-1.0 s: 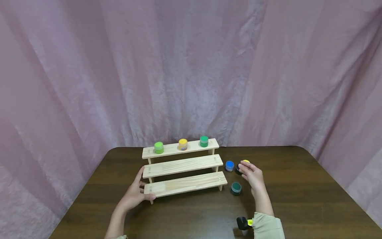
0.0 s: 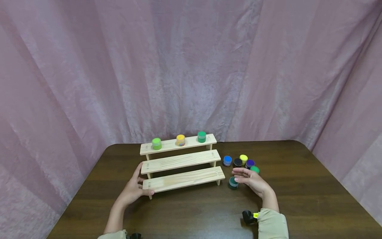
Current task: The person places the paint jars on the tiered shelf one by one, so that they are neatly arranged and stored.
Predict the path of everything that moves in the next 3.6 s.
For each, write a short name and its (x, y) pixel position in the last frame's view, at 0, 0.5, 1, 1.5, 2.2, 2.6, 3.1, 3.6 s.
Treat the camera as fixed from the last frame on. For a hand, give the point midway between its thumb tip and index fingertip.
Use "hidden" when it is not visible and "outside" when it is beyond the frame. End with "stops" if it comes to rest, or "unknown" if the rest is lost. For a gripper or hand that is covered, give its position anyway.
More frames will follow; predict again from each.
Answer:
dark green paint jar: (233, 183) (233, 183) (233, 183) (234, 181) (233, 172) (225, 166) (216, 162) (203, 152)
right hand: (231, 173) (231, 178) (231, 180) (231, 177) (231, 168) (222, 163) (214, 159) (201, 148)

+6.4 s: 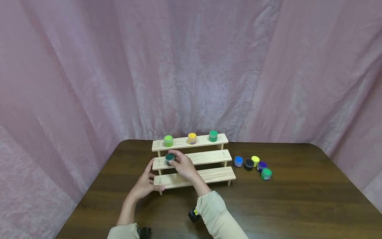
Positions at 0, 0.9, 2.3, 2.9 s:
right hand: (167, 155) (172, 154) (194, 151) (213, 146)

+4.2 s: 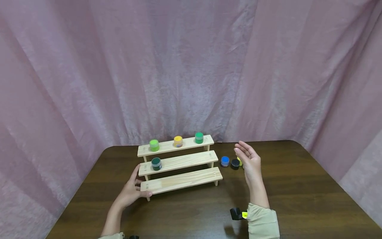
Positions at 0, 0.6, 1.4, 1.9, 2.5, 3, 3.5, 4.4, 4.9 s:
green paint jar: hidden (251, 172) (251, 172) (251, 172) (251, 172) (251, 172) (252, 171) (253, 166) (248, 165)
right hand: (235, 145) (250, 149) (254, 157) (252, 163) (248, 167) (249, 170) (249, 168) (250, 164) (246, 162)

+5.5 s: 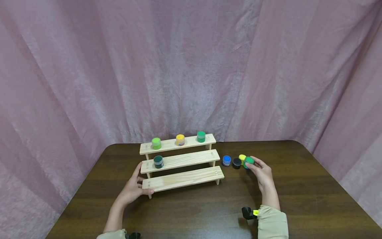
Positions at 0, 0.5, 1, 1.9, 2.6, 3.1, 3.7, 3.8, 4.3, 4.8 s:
green paint jar: (249, 163) (246, 162) (239, 160) (228, 159) (218, 157) (215, 157) (202, 154) (200, 153) (190, 153) (187, 152)
right hand: (246, 159) (244, 159) (236, 157) (225, 155) (217, 154) (212, 154) (199, 151) (197, 150) (188, 149) (185, 149)

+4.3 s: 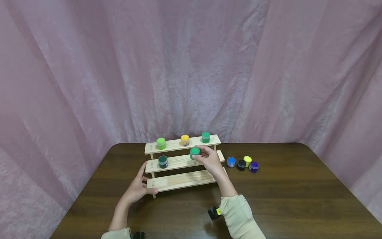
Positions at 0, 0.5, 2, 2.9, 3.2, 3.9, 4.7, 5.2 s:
green paint jar: (195, 153) (192, 153) (189, 158) stops
right hand: (193, 150) (189, 150) (186, 155) (186, 155) (187, 153) (198, 149) (218, 151) (227, 149)

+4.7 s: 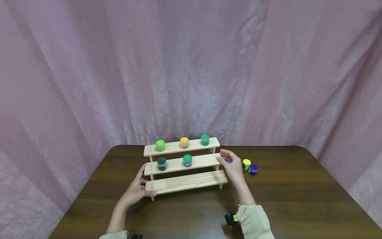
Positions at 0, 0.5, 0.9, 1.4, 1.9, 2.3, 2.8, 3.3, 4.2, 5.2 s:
right hand: (217, 153) (226, 151) (236, 152) (244, 154) (251, 158) (252, 161) (250, 165) (250, 166) (251, 166) (249, 159)

